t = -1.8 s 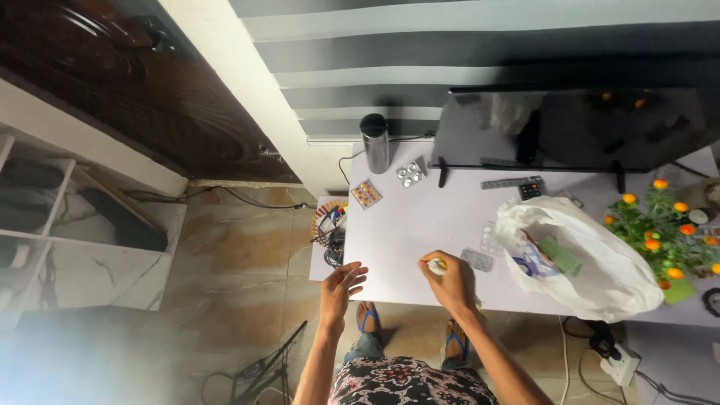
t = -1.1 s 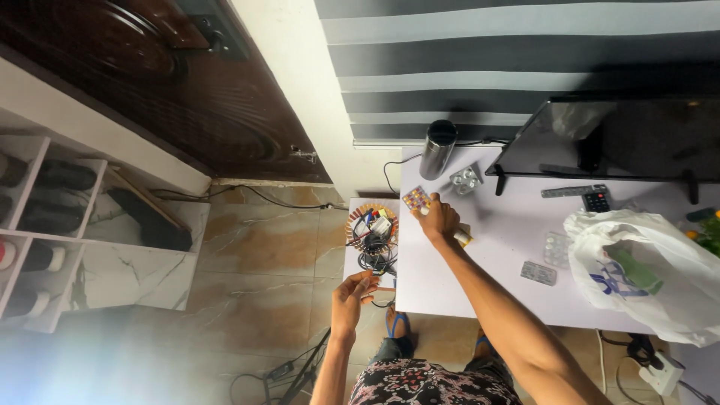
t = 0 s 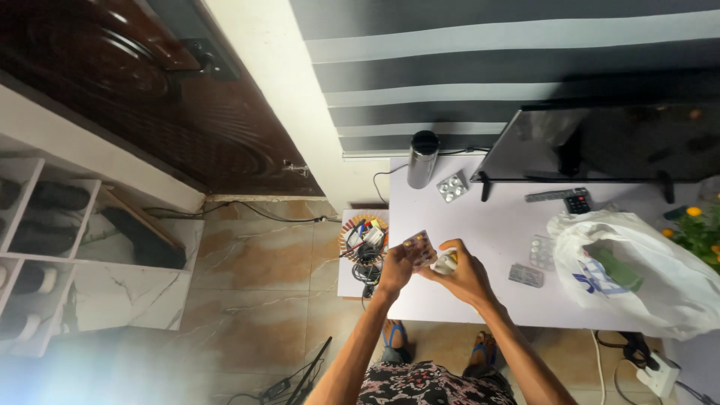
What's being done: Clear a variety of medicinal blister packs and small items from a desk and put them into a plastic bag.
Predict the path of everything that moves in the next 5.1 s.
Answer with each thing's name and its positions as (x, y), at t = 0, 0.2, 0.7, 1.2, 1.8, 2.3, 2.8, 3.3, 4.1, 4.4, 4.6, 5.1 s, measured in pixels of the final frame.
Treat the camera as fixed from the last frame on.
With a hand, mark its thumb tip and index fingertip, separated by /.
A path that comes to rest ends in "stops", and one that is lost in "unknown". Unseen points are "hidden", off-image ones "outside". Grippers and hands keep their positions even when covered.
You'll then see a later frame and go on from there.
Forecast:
white cloth with yellow trim: (446, 262) (484, 276) (480, 311) (506, 276) (530, 262) (530, 264) (529, 270) (554, 268) (509, 294) (512, 293) (511, 279) (512, 269)
blister pack of orange capsules: (417, 249) (426, 251) (481, 252) (485, 253) (489, 264) (485, 263) (491, 264) (492, 269) (503, 260) (508, 256) (492, 266) (483, 244)
left hand: (420, 246)/(426, 247) (426, 250)/(434, 241) (464, 254)/(478, 243) (475, 261)/(487, 251) (486, 268)/(491, 254) (483, 268)/(486, 256) (490, 271)/(495, 263) (489, 271)/(482, 253) (480, 263)/(499, 260) (486, 251)/(519, 246) (483, 251)/(506, 247) (476, 246)/(486, 270)
right hand: (420, 277)/(442, 253) (475, 266)/(488, 253) (481, 280)/(484, 280) (498, 252)/(502, 255) (534, 251)/(544, 247) (536, 245)/(546, 242) (537, 253)/(549, 248) (559, 256)/(566, 256) (499, 282)/(503, 274) (512, 280)/(520, 271) (518, 268)/(523, 259) (513, 272)/(520, 256)

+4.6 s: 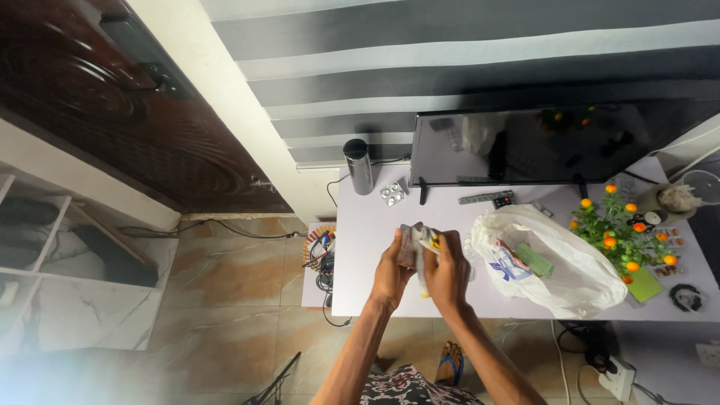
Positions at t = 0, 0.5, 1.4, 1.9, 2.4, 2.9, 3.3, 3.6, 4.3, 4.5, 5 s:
white cloth with yellow trim: (424, 256) (420, 245) (432, 266) (509, 292) (532, 310) (595, 303) (545, 242) (534, 242) (522, 262) (483, 252) (471, 254)
white plastic bag: (547, 260) (547, 260) (547, 260) (547, 260) (547, 260) (547, 257) (540, 252) stops
blister pack of orange capsules: (407, 245) (410, 231) (417, 236) (417, 235) (485, 288) (551, 284) (514, 237) (509, 240) (494, 246) stops
left hand: (396, 232)/(422, 229) (402, 232)/(417, 255) (406, 222)/(414, 237) (409, 231)/(411, 236) (481, 283)/(481, 280) (513, 259)/(495, 280) (500, 272)/(493, 277) (497, 273)/(490, 277) (416, 241)/(417, 246) (384, 211)/(381, 210) (391, 195)/(382, 185)
right hand: (430, 246)/(434, 237) (421, 248)/(426, 233) (435, 251)/(430, 254) (493, 272)/(494, 273) (509, 291)/(509, 291) (576, 290)/(585, 290) (535, 242)/(544, 235) (531, 244)/(538, 235) (500, 254)/(510, 254) (460, 248)/(474, 246) (446, 247)/(462, 243)

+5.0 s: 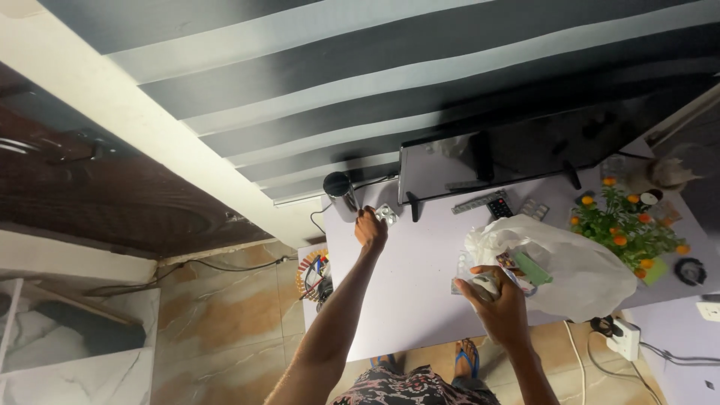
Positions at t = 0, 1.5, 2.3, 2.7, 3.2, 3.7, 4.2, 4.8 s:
white cloth with yellow trim: (485, 286) (456, 300) (443, 275) (446, 267) (432, 286) (440, 297) (456, 313) (505, 303)
silver blister pack of large tablets: (385, 215) (426, 275) (423, 283) (418, 277) (415, 266) (421, 280) (414, 278) (468, 292)
left hand: (384, 219)/(373, 211) (407, 276)/(415, 266) (415, 281)/(411, 259) (408, 275)/(404, 254) (413, 270)/(419, 259) (404, 274)/(412, 254) (409, 272)/(419, 279) (461, 293)/(460, 291)
right hand: (458, 284)/(473, 275) (441, 281)/(446, 275) (438, 252)/(447, 247) (439, 250)/(437, 244) (427, 287)/(428, 275) (436, 275)/(430, 270) (446, 287)/(447, 300) (479, 298)/(484, 281)

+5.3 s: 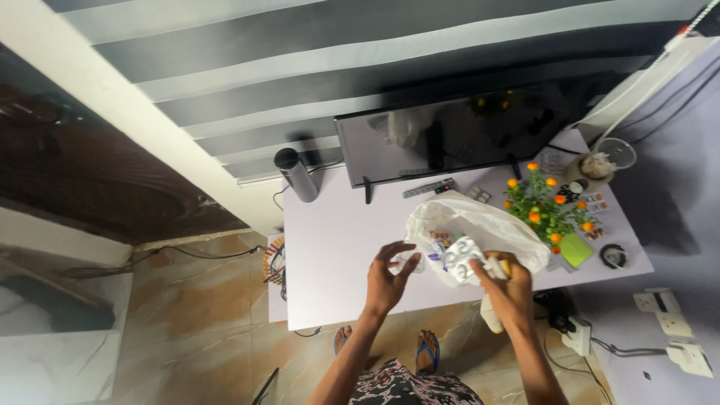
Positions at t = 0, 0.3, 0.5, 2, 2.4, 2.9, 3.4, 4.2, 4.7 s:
white cloth with yellow trim: (493, 290) (535, 308) (531, 307) (391, 291) (381, 218) (396, 236) (430, 252) (461, 278) (451, 281)
white plastic bag: (475, 234) (475, 234) (477, 240) (323, 233) (332, 228) (337, 238) (345, 231) stops
silver blister pack of large tablets: (462, 258) (516, 265) (512, 266) (358, 266) (356, 224) (342, 230) stops
left hand: (418, 256)/(412, 245) (431, 254)/(427, 240) (437, 249)/(429, 238) (302, 244)/(286, 226) (331, 276)/(330, 242) (322, 277)/(322, 257) (321, 268)/(321, 251) (340, 287)/(339, 269) (348, 283)/(348, 270)
right hand: (473, 264)/(482, 260) (529, 271)/(535, 271) (526, 271)/(534, 272) (368, 268)/(376, 264) (361, 225)/(372, 216) (352, 231)/(354, 224) (407, 243)/(408, 240) (406, 257)/(432, 258) (426, 254)/(440, 260)

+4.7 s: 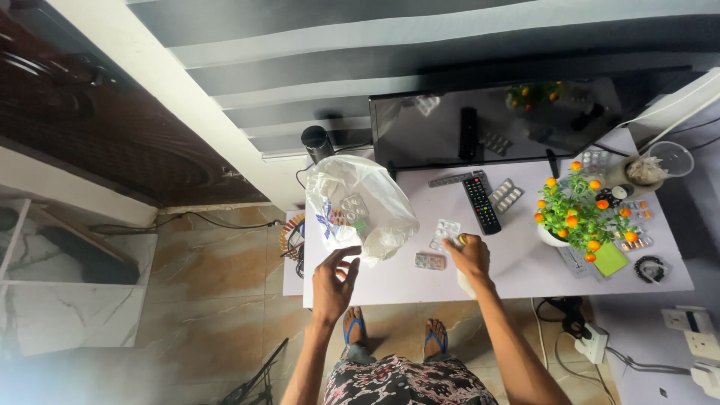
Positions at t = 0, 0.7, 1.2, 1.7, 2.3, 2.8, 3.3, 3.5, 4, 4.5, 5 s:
white cloth with yellow trim: (465, 273) (494, 284) (520, 315) (523, 288) (510, 265) (470, 220) (486, 247) (505, 263) (505, 298) (489, 281) (464, 272)
red-backed blister pack of round pills: (446, 235) (461, 250) (494, 240) (487, 229) (448, 234) (472, 238) (483, 242) (485, 252) (458, 251) (436, 271) (413, 246)
left hand: (357, 261)/(359, 247) (453, 254)/(452, 252) (464, 238)/(479, 229) (461, 229)/(469, 221) (434, 229)/(430, 225) (462, 241)/(462, 230) (464, 249)/(463, 240) (464, 254)/(462, 250) (444, 252)/(439, 252) (423, 266)/(419, 258) (349, 228)/(294, 233)
right hand: (442, 242)/(456, 251) (458, 262)/(467, 266) (525, 273)/(526, 276) (542, 271)/(533, 256) (516, 249)/(525, 237) (476, 221)/(478, 204) (482, 253)/(486, 239) (512, 240)/(521, 230) (491, 272)/(494, 275) (457, 255)/(455, 251) (442, 240)/(448, 247)

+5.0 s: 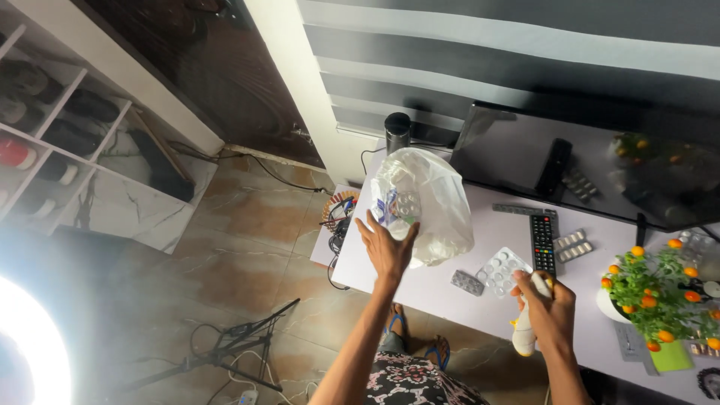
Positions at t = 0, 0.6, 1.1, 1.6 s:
white cloth with yellow trim: (529, 314) (463, 261) (472, 243) (446, 235)
white plastic bag: (422, 206) (414, 222) stops
red-backed blister pack of round pills: (503, 272) (432, 234) (425, 221) (393, 226)
left hand: (418, 227)/(364, 212) (375, 235)/(372, 227) (354, 237)/(356, 221) (394, 246)/(347, 216)
right hand: (516, 274)/(518, 282) (442, 233)/(444, 239) (418, 215)/(428, 208) (396, 223)/(408, 213)

